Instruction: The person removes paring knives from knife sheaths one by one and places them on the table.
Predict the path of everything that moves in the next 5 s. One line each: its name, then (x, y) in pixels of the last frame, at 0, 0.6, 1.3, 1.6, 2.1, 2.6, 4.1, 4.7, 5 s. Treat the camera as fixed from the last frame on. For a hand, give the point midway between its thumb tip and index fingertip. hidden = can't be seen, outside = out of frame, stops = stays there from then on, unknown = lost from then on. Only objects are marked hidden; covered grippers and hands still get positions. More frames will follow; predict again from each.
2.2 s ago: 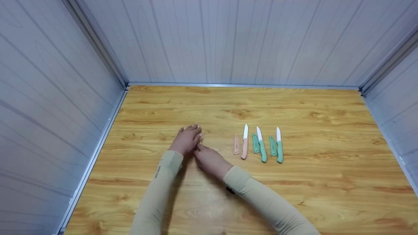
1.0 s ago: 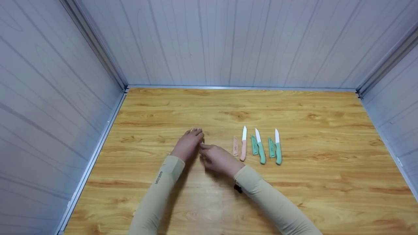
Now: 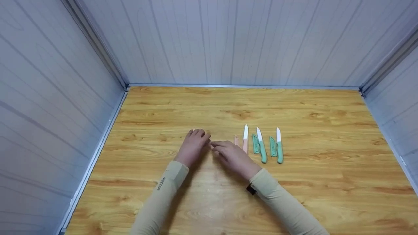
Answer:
pink paring knife with white blade: hidden (225, 144) (232, 148) (237, 150) (245, 152) (252, 149) stops
pink knife sheath: hidden (221, 143) (228, 148) (233, 150) (241, 152) (242, 149) (240, 151) stops
left hand: (206, 139) (215, 142) (225, 147) (231, 148) (239, 150) (237, 149) (235, 150) stops
right hand: (212, 150) (226, 149) (235, 150) (238, 151) (245, 150) (251, 148) (251, 149) stops

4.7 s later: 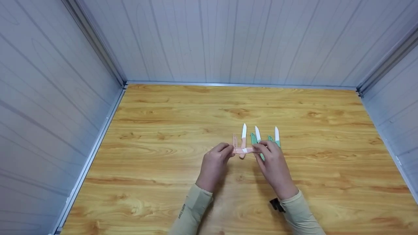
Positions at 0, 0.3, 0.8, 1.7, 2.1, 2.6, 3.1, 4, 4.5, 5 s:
right hand: (251, 149) (252, 149) (253, 149) (254, 150) (255, 150) (255, 152) (256, 152) (258, 153) stops

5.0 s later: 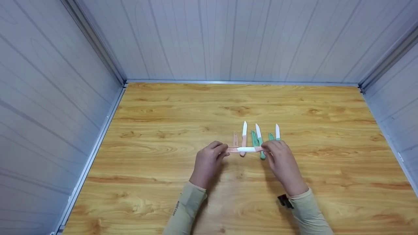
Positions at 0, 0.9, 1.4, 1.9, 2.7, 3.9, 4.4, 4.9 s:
pink paring knife with white blade: (255, 149) (262, 147) (259, 151) (264, 150) (296, 148) (300, 148) stops
pink knife sheath: (231, 149) (231, 154) (233, 154) (248, 155) (274, 149) (291, 147) stops
left hand: (226, 149) (230, 152) (232, 153) (245, 149) (272, 140) (288, 139) stops
right hand: (260, 149) (263, 148) (257, 153) (261, 154) (292, 150) (296, 149) stops

